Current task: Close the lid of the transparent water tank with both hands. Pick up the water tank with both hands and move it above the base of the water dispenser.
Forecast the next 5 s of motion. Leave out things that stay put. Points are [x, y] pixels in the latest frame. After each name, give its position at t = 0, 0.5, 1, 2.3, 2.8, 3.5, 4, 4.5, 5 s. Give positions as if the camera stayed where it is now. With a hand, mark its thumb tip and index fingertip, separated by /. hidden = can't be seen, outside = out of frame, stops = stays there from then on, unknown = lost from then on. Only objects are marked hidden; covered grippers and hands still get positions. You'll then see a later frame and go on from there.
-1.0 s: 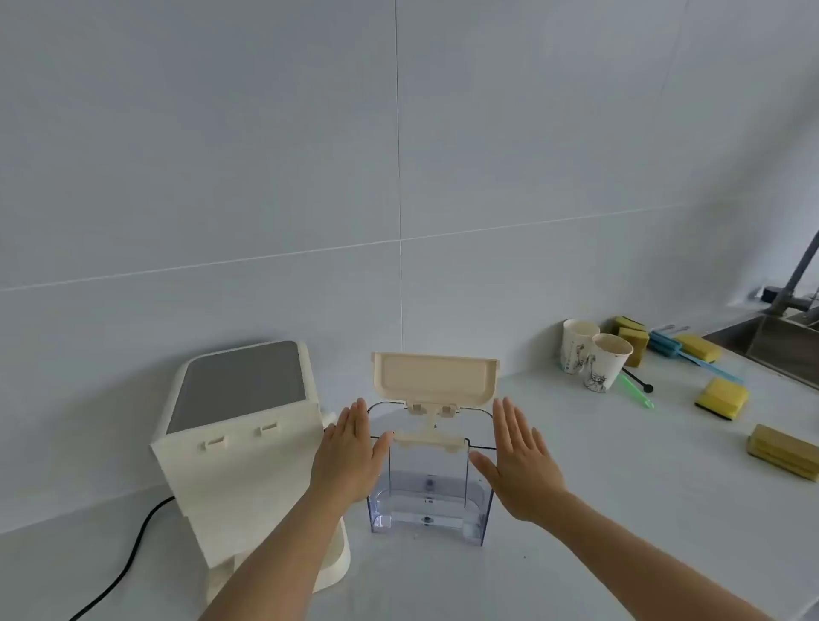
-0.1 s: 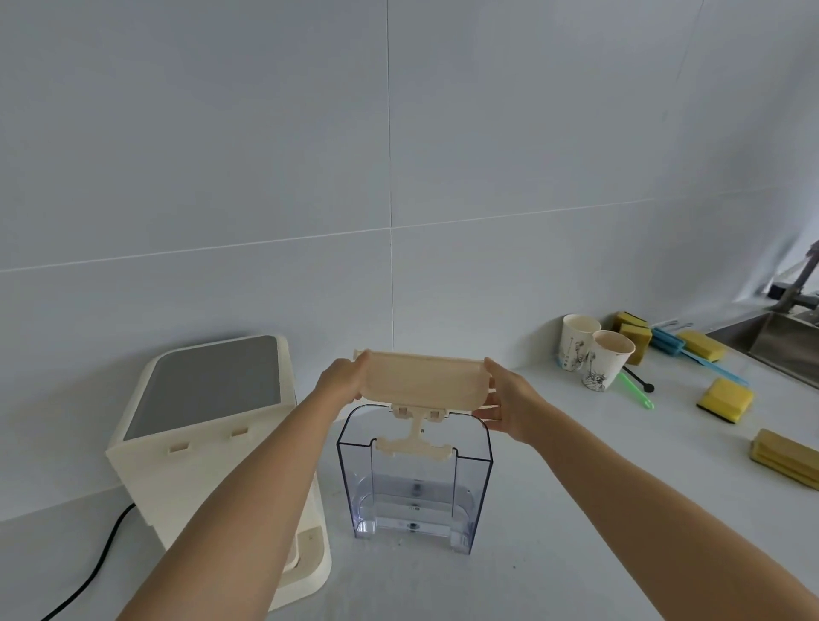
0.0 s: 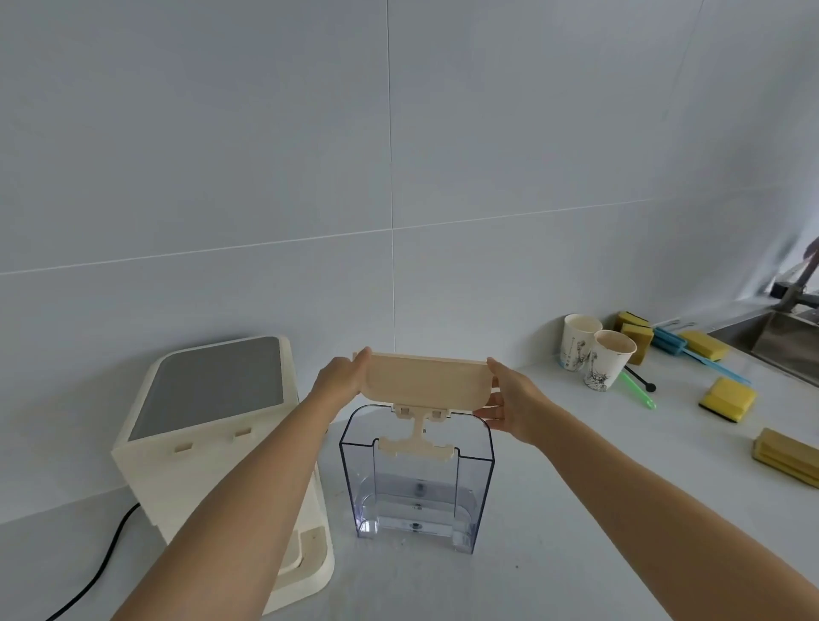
transparent water tank with cream lid: [417, 471] [416, 478] [416, 483] [417, 485] [415, 503] [397, 505] [399, 501] [406, 507] [420, 510]
left hand: [366, 348]/[363, 380] [351, 382]/[362, 402] [345, 422]/[358, 434] [387, 422]/[355, 451] [394, 415]/[389, 437] [383, 419]/[367, 417] [436, 478]/[380, 433] [429, 494]/[402, 428] [387, 496]/[380, 443]
right hand: [485, 363]/[476, 387] [488, 395]/[475, 404] [486, 442]/[488, 420] [456, 425]/[466, 418] [429, 471]/[454, 482] [404, 429]/[445, 407] [359, 407]/[375, 384] [403, 404]/[407, 403] [457, 434]/[454, 442]

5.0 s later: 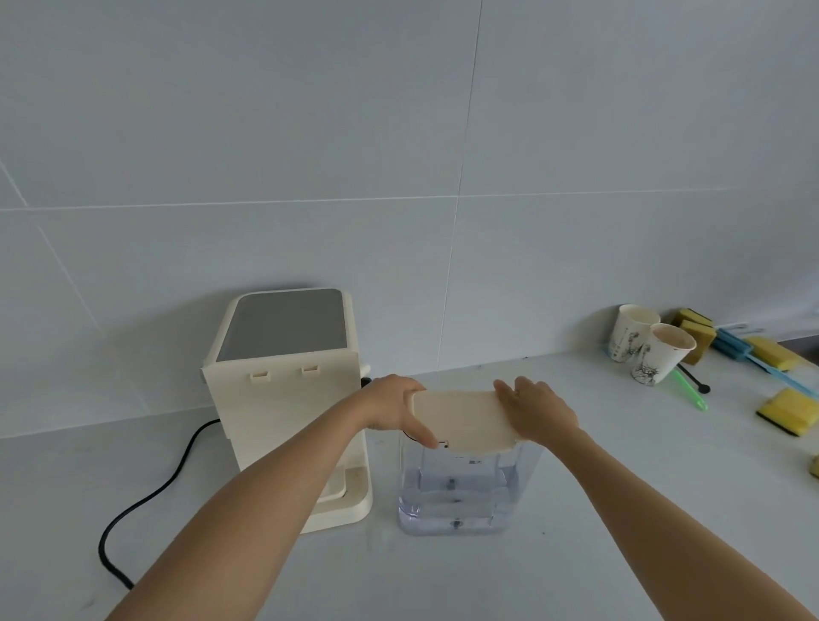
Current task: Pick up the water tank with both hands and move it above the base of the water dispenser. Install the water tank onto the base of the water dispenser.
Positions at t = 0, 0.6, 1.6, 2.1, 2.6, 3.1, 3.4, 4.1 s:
transparent water tank with cream lid: [465, 461] [466, 466] [461, 465] [399, 425] [302, 412] [288, 415] [289, 422] [292, 433]
left hand: [436, 442]/[430, 397] [440, 459]/[402, 386] [433, 472]/[411, 411] [367, 441]/[340, 387] [268, 438]/[248, 376] [247, 439]/[241, 381] [249, 447]/[242, 389] [252, 455]/[243, 402]
right hand: [505, 399]/[500, 406] [500, 404]/[545, 374] [487, 481]/[506, 416] [427, 438]/[437, 373] [328, 421]/[335, 358] [313, 424]/[326, 369] [311, 430]/[329, 376] [315, 441]/[337, 389]

